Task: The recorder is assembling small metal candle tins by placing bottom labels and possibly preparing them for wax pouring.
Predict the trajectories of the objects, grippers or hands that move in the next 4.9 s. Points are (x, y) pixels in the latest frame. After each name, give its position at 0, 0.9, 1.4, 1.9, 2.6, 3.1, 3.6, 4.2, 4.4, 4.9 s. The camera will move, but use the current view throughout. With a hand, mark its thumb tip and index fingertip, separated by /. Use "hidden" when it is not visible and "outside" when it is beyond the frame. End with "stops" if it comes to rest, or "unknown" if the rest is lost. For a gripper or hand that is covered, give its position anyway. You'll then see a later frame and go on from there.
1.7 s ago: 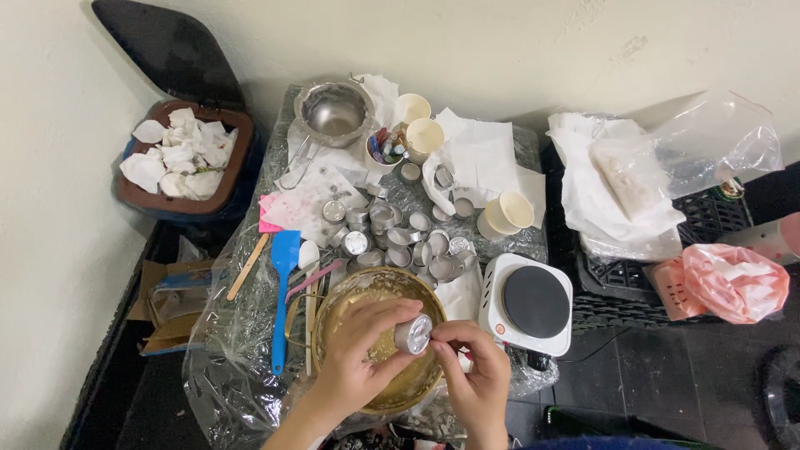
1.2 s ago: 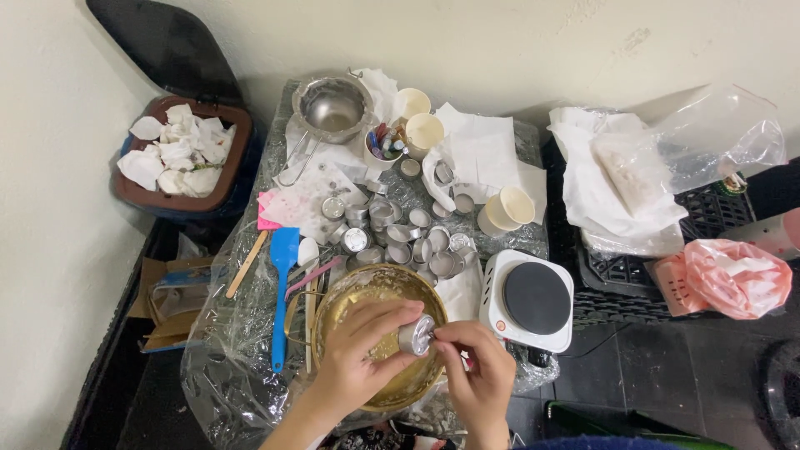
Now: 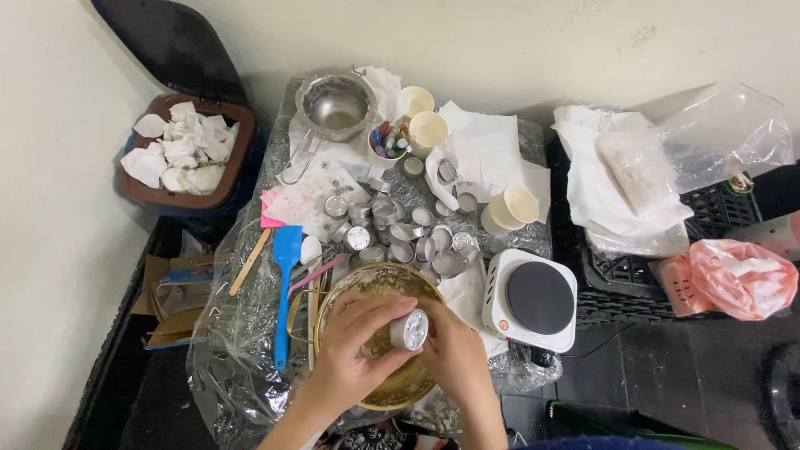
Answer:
small metal candle tin: (409, 330) (414, 328) (417, 332) (412, 330) (414, 330) (415, 329) (420, 330) (427, 330) (424, 324) (404, 288)
left hand: (417, 350)/(406, 305) (415, 350)/(415, 306) (420, 352)/(419, 310) (414, 349)/(416, 308) (410, 351)/(419, 313) (408, 343)/(419, 310) (412, 350)/(423, 315) (416, 347)/(434, 321) (418, 336)/(433, 310) (395, 242)/(378, 210)
right hand: (419, 341)/(420, 317) (439, 344)/(440, 338) (438, 343)/(438, 335) (431, 350)/(428, 345) (435, 351)/(432, 345) (431, 362)/(431, 357) (437, 355)/(436, 346) (431, 358)/(430, 352) (435, 350)/(436, 342) (413, 315)/(420, 307)

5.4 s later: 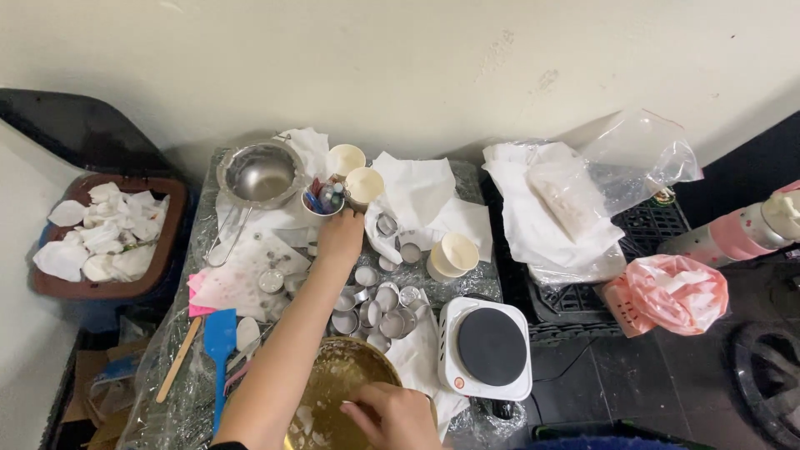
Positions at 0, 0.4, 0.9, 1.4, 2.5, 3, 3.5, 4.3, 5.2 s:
small metal candle tin: (297, 349) (284, 322) stops
small metal candle tin: (348, 262) (361, 287) (317, 431) outside outside (299, 444) (299, 444) (303, 449) (297, 445)
thin metal pin tool: hidden hidden (365, 402) hidden (352, 428) (349, 426) (346, 424) (352, 420) (353, 405)
left hand: (355, 228)/(357, 220) (366, 301)/(365, 273) (328, 443)/(323, 386) outside/(336, 418) (320, 449)/(331, 419) (331, 449)/(316, 396) (327, 440)/(307, 410) stops
right hand: (347, 408)/(358, 403) (371, 400)/(363, 382) (378, 417)/(373, 404) (356, 421)/(358, 409) (354, 429)/(358, 423) (365, 420)/(366, 411) (360, 433)/(358, 421) (357, 428)/(358, 416) (358, 411)/(361, 404)

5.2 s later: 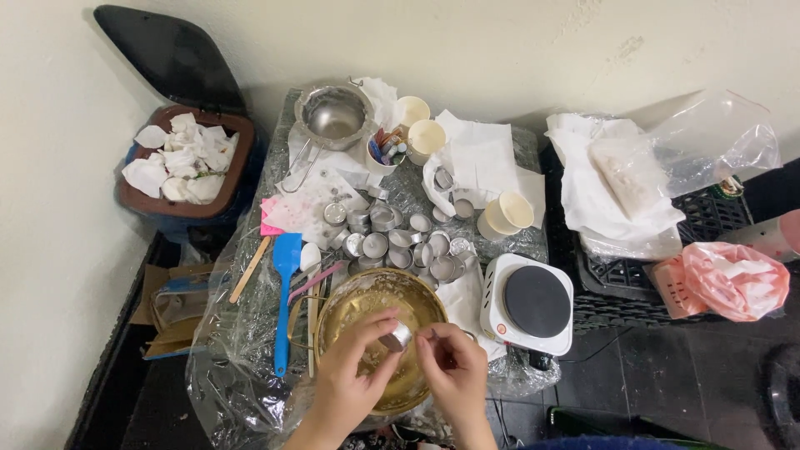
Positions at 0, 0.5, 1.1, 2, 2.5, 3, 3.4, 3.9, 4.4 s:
small metal candle tin: (395, 336) (390, 335) (392, 337) (395, 337) (396, 336) (396, 327) (364, 251) hidden hidden
small metal candle tin: (442, 177) (442, 177) (442, 177) (442, 177) (442, 177) (442, 177) (442, 177) (450, 178) (436, 215)
small metal candle tin: (441, 214) (441, 214) (441, 214) (441, 214) (441, 214) (441, 214) (441, 214) (449, 204) (455, 195)
thin metal pin tool: (416, 335) (436, 331) (425, 328) hidden hidden hidden hidden hidden hidden
left hand: (400, 351)/(391, 323) (399, 348)/(383, 316) (397, 352)/(371, 301) (398, 352)/(386, 317) (398, 352)/(387, 318) (398, 346)/(391, 306) (376, 265)/(362, 237) (440, 208)/(445, 190) (449, 200)/(445, 195)
right hand: (420, 341)/(423, 336) (427, 329)/(426, 315) (422, 337)/(418, 324) (421, 345)/(411, 332) (422, 345)/(415, 334) (417, 349)/(416, 341) (447, 303)/(454, 295) (439, 304)/(437, 289) (441, 313)/(433, 300)

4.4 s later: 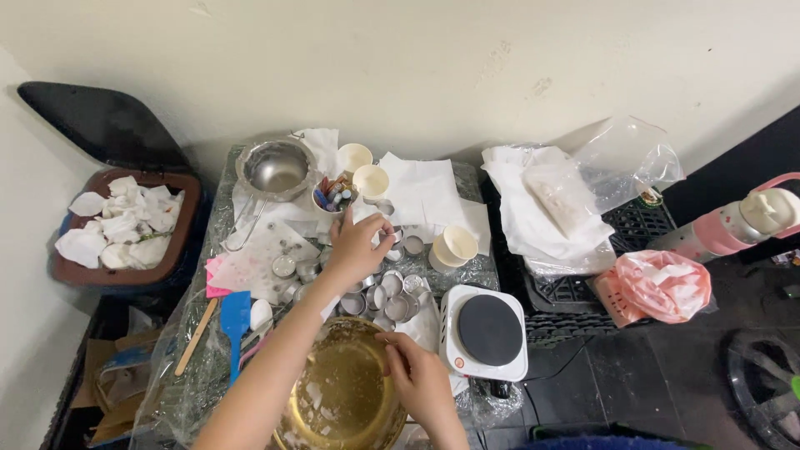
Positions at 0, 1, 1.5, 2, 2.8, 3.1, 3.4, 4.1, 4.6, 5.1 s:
small metal candle tin: (372, 258) (320, 392) (334, 372) (334, 382) (336, 381) (335, 377) (329, 379) (337, 382) (341, 387) (334, 381)
small metal candle tin: (391, 235) (310, 345) (306, 415) (309, 427) (314, 444) (316, 442) hidden hidden hidden hidden
thin metal pin tool: hidden hidden (373, 372) (377, 391) (369, 379) (369, 379) (368, 379) (368, 380) (378, 379) (369, 384)
left hand: (390, 238)/(386, 234) (299, 343)/(317, 327) (349, 382)/(346, 371) (349, 391)/(354, 388) (342, 386)/(350, 381) (344, 386)/(349, 377) (350, 393)/(348, 383) (348, 403)/(353, 389) (351, 408)/(355, 392) (356, 400)/(349, 390)
right hand: (390, 352)/(382, 339) (340, 400)/(347, 364) (375, 374)/(378, 351) (371, 384)/(371, 373) (372, 384)/(373, 367) (373, 380)/(376, 371) (390, 366)/(389, 349) (379, 382)/(374, 373) (387, 383)/(383, 376) (380, 382)/(377, 376)

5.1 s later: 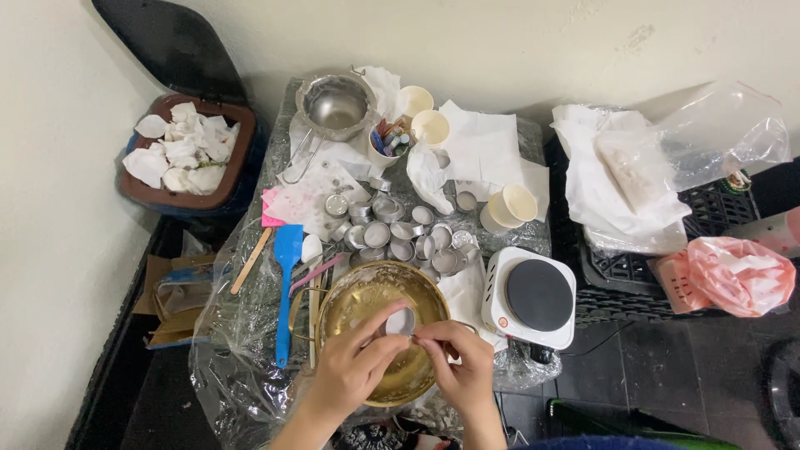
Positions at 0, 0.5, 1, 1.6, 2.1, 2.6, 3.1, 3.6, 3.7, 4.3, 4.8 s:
small metal candle tin: (400, 324) (400, 325) (399, 322) (402, 325) (404, 331) (378, 305) (380, 308) (387, 316) (389, 317) (401, 324) (424, 241)
small metal candle tin: hidden (370, 356) hidden hidden hidden (362, 365) (364, 368) (367, 370) (367, 372) (371, 376) (352, 356)
left hand: (404, 348)/(399, 337) (403, 345)/(396, 341) (404, 343)/(397, 337) (391, 349)/(393, 338) (391, 348)/(389, 344) (365, 311)/(369, 300) (355, 299)/(385, 300) (366, 305)/(390, 311) (368, 307)/(395, 309) (395, 334)/(392, 330) (332, 299)/(361, 302)
right hand: (425, 336)/(424, 330) (427, 338)/(431, 327) (420, 342)/(422, 335) (434, 333)/(434, 324) (423, 336)/(425, 327) (435, 332)/(438, 325) (404, 332)/(408, 326) (407, 337)/(423, 339) (424, 330)/(421, 319) (394, 348)/(406, 310) (414, 244)/(416, 226)

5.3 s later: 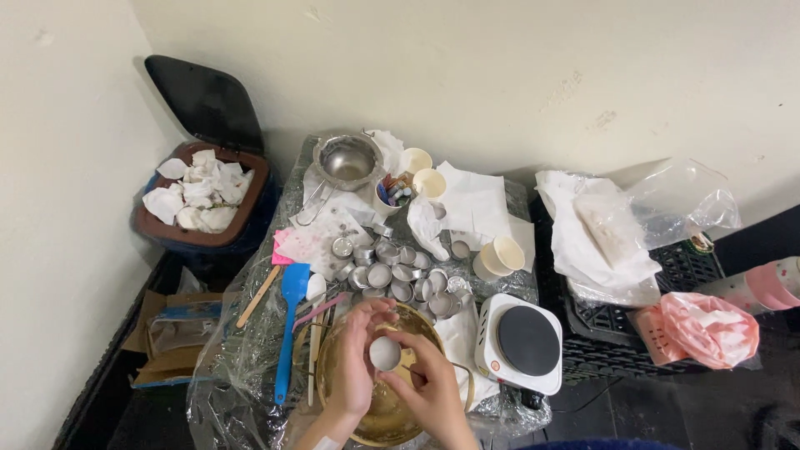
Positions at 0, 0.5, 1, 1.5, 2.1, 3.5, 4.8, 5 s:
small metal candle tin: (385, 354) (408, 358) (407, 363) (399, 357) (383, 337) (375, 294) hidden hidden
small metal candle tin: (460, 250) (460, 250) (460, 250) (460, 250) (460, 250) hidden (410, 366) (405, 360)
left hand: (354, 313)/(383, 306) (404, 374)/(400, 337) (405, 384)/(408, 332) (402, 381)/(394, 336) (357, 333)/(395, 319) (390, 310)/(370, 270) (418, 388)/(410, 342) (418, 383)/(405, 337)
right hand: (378, 380)/(386, 334) (428, 359)/(406, 365) (432, 358)/(409, 385) (440, 366)/(440, 356) (415, 377)/(419, 368) (459, 254)/(460, 257) (440, 358)/(421, 344) (433, 361)/(416, 341)

